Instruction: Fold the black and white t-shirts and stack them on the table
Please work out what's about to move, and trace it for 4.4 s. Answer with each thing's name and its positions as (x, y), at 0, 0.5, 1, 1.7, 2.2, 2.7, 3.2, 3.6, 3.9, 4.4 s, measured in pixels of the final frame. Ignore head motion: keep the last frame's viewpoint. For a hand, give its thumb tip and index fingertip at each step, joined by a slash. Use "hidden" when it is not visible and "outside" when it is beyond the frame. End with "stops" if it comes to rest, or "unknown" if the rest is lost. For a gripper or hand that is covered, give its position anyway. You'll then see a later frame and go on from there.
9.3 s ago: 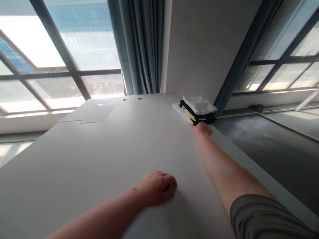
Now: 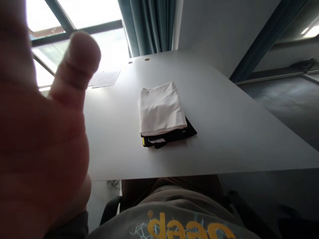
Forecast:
white t-shirt: (161, 109) (161, 109) (163, 109) (162, 91) (151, 85) (157, 95) (147, 111) (146, 106) (96, 82) (92, 87)
black t-shirt: (179, 133) (179, 133) (176, 133) (172, 110) (170, 91) stops
black t-shirt with yellow and white print: (157, 142) (157, 142) (159, 141) (166, 118) (161, 114) stops

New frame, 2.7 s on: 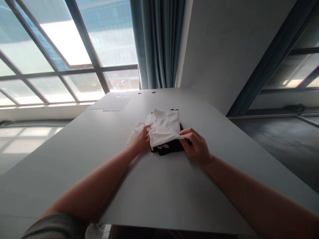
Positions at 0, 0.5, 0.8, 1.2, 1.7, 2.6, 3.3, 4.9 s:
white t-shirt: (160, 128) (152, 145) (149, 141) (109, 110) (105, 114) (97, 121) stops
black t-shirt: (172, 144) (172, 144) (172, 144) (172, 144) (172, 144) (168, 127) (160, 126) (150, 129)
left hand: (152, 138)/(152, 130) (142, 133)/(152, 132) (141, 130)/(147, 127) (102, 87)/(99, 86) unknown
right hand: (181, 140)/(181, 142) (161, 170)/(163, 176) (160, 180)/(147, 177) (162, 171)/(150, 165) (162, 171)/(156, 170) (182, 133)/(175, 126) (175, 138)/(173, 137) (175, 152)/(171, 152)

